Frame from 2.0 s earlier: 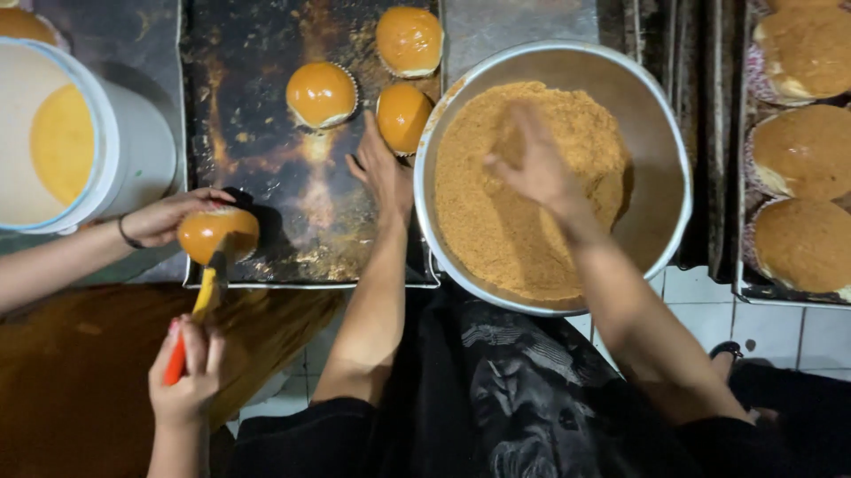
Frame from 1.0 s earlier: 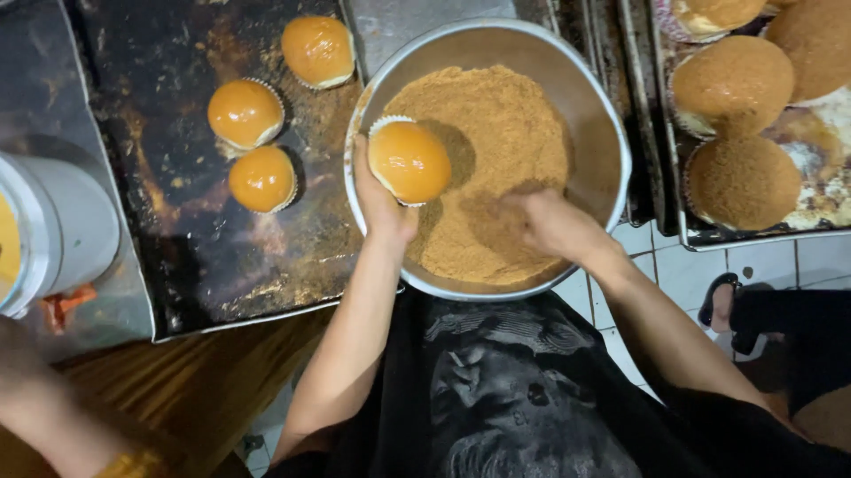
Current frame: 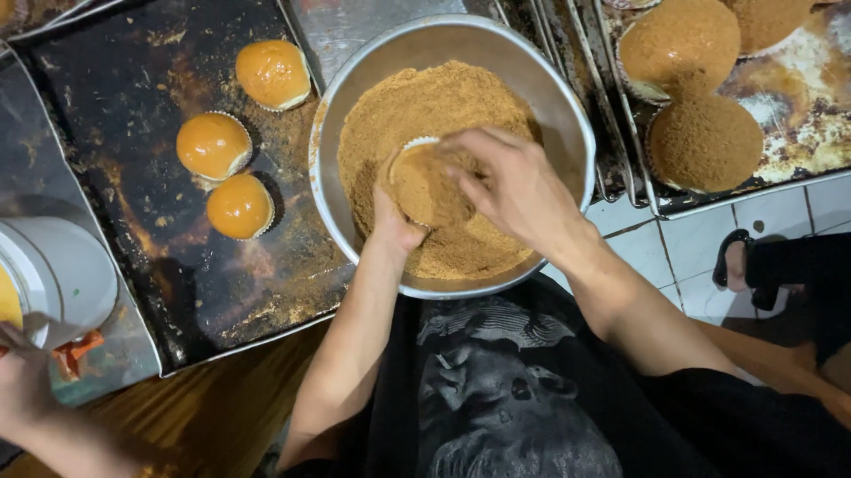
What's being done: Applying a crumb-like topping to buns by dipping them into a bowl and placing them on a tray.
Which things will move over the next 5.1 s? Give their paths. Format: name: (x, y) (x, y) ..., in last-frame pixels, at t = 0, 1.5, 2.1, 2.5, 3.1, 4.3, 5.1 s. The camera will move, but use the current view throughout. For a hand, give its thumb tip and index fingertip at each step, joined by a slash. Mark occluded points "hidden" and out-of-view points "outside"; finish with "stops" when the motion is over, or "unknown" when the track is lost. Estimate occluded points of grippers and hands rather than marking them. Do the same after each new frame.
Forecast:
round bun in paper liner: (428, 183) outside hidden hidden (778, 92) stops
round bun in paper liner: (241, 206) (241, 206) (241, 206) (241, 202) (264, 211) (412, 169) (416, 180)
left hand: (392, 148)/(427, 149) (407, 180)/(406, 159) (274, 231)/(171, 251) (280, 209)/(199, 226) (202, 228)/(231, 181) (370, 144)/(397, 139) (379, 152)/(410, 149)
right hand: (459, 170)/(443, 152) (802, 119)/outside (570, 170)/(573, 145) (359, 221)/(346, 166) (419, 269)/(411, 237) (433, 164)/(421, 144) (458, 161)/(439, 138)

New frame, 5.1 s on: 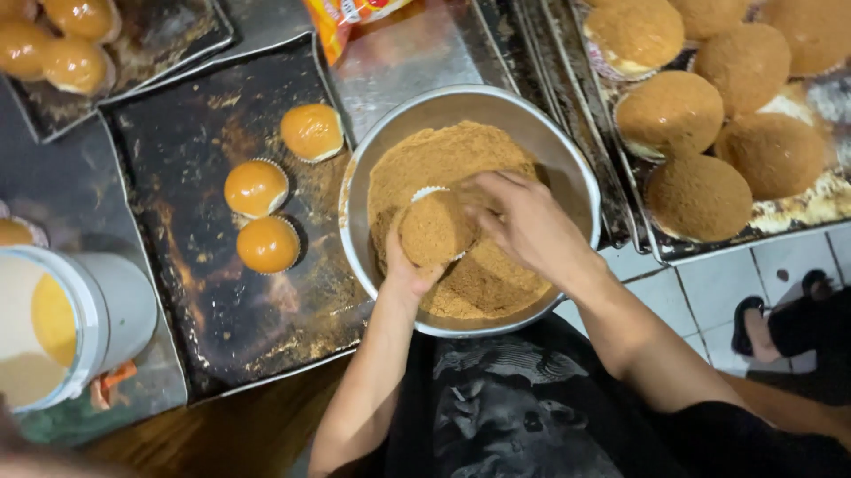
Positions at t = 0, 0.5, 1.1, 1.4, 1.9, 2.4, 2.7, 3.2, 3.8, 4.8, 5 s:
round bun in paper liner: (436, 227) (415, 217) (418, 208) (470, 208) outside hidden hidden hidden hidden (827, 102) (827, 102)
round bun in paper liner: (269, 244) (269, 244) (269, 244) (269, 244) (269, 244) (269, 244) (269, 244) (257, 247) (381, 223) (433, 220) (426, 217)
left hand: (403, 202)/(431, 199) (368, 209)/(397, 192) (447, 233)/(431, 174) (452, 188)/(459, 168) (459, 238)/(457, 209) (274, 258)/(211, 270) (314, 263)/(219, 274) (259, 271)/(222, 269) (312, 225)/(343, 202) (400, 194)/(431, 190) (391, 196)/(426, 193)
right hand: (475, 212)/(459, 193) (506, 283)/(504, 278) (495, 254)/(500, 193) (471, 259)/(526, 169) outside (752, 92)/(726, 75) (460, 230)/(447, 195) (402, 267)/(394, 250) (464, 246)/(453, 223) (454, 214)/(441, 197) (465, 220)/(465, 198)

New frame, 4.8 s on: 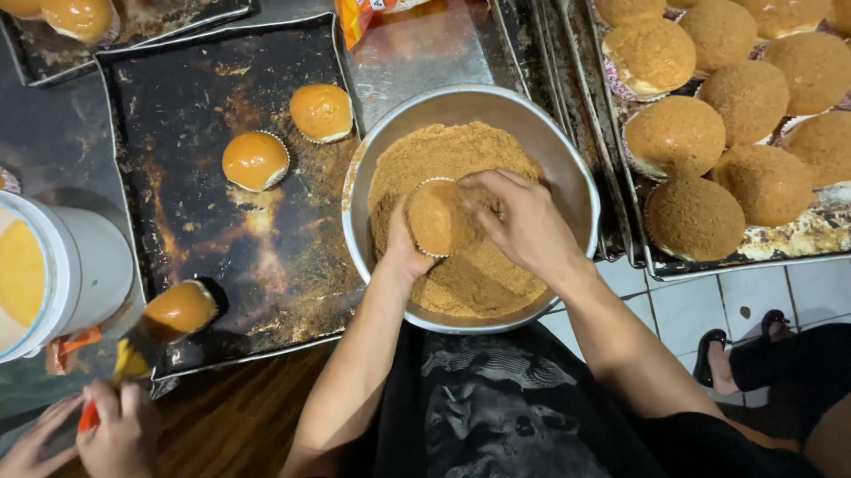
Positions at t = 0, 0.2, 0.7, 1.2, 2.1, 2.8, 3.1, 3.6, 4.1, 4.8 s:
round bun in paper liner: (440, 218) (435, 214) (435, 219) (417, 212) (439, 214) (494, 207) outside outside hidden hidden
oval bun in paper liner: (179, 309) (179, 309) (179, 309) (179, 309) (179, 309) (179, 309) (179, 309) (179, 309) (179, 309) (240, 246)
left hand: (412, 188)/(442, 188) (405, 188)/(438, 190) (403, 191)/(430, 193) (379, 193)/(411, 182) (443, 204)/(428, 181) (426, 194)/(440, 185) (427, 219)/(422, 205) (393, 215)/(394, 203) (261, 259)/(172, 265) (283, 258)/(241, 254)
right hand: (471, 212)/(459, 194) (478, 219)/(480, 198) (490, 249)/(484, 225) (476, 287)/(478, 257) (511, 218)/(499, 187) (490, 248)/(543, 163) outside outside (481, 234)/(473, 193) (441, 201)/(450, 173)

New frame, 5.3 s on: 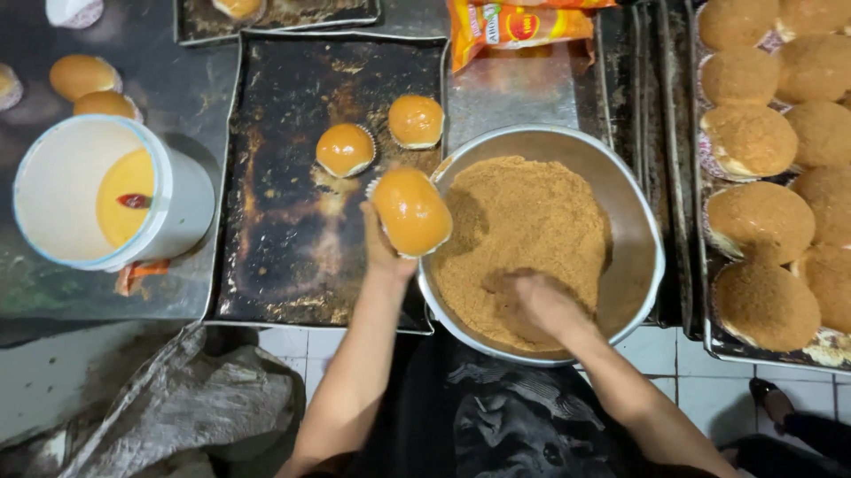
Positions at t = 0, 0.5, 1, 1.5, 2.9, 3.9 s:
oval bun in paper liner: (411, 211) (502, 227) (493, 222) (520, 241) (506, 250) (535, 233)
left hand: (361, 208)/(397, 193) (467, 196)/(490, 202) (457, 195)/(491, 198) (500, 197)/(523, 212) (510, 210)/(521, 219) (512, 195)/(532, 195)
right hand: (515, 311)/(499, 284) (562, 219)/(559, 195) (545, 288)/(539, 277) (570, 221)/(568, 201) (567, 243)/(556, 223) (536, 272)/(589, 209)

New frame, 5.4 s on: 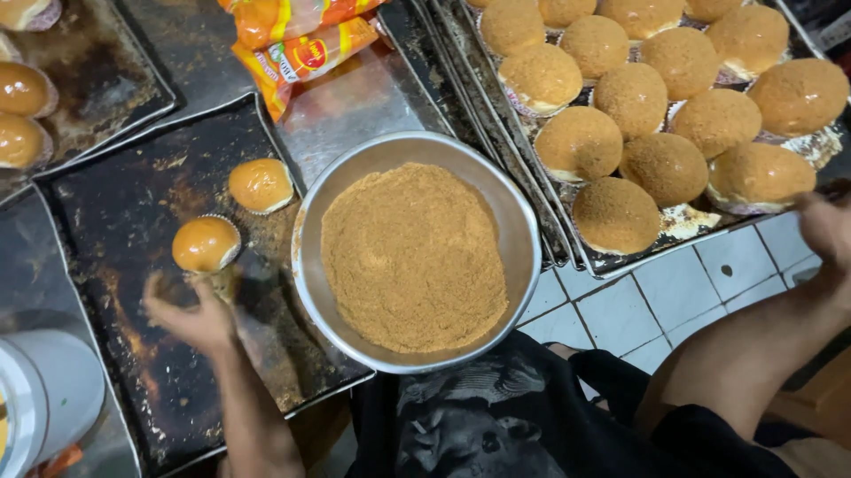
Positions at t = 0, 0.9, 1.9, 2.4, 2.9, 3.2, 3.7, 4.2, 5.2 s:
round bun in paper liner: (206, 244) (201, 231) (356, 249) (350, 248) (369, 249) (349, 234) (352, 232) (364, 235) (374, 248)
left hand: (200, 282)/(155, 276) (227, 236)/(162, 244) (318, 242)/(335, 229) (311, 242)/(335, 228) (329, 236)/(358, 230) (315, 236)/(340, 227) (325, 235)/(345, 225) (333, 247)/(353, 236) (384, 258)/(362, 221)
right hand: (802, 198)/(813, 185) (393, 293)/(383, 258) (396, 268)/(379, 242) (417, 317)/(427, 306) (415, 233)/(419, 221) (431, 304)/(431, 300) (418, 307)/(418, 280) (391, 262)/(372, 255) (441, 240)/(440, 226)

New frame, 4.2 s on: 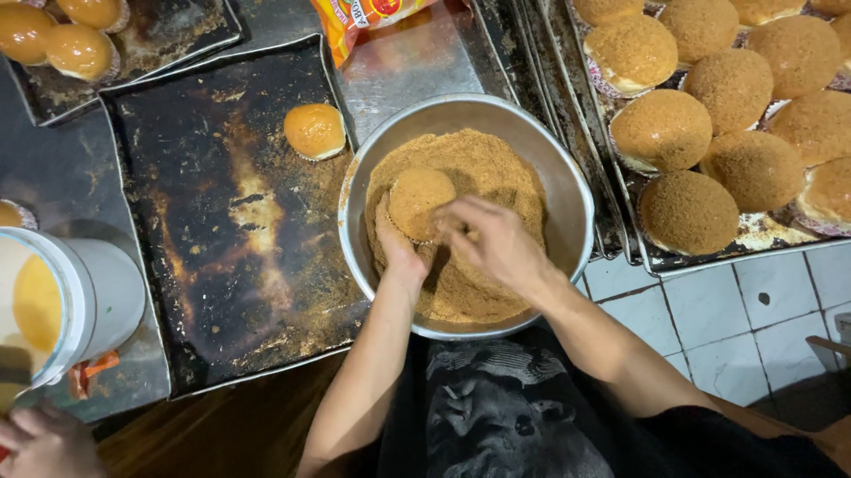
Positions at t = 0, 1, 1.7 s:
round bun in paper liner: (420, 203) (428, 217) (429, 219)
left hand: (386, 210)/(405, 203) (439, 229)/(423, 188) (393, 192)/(405, 193)
right hand: (449, 234)/(431, 224) (503, 219)/(506, 204) (450, 278)/(471, 177)

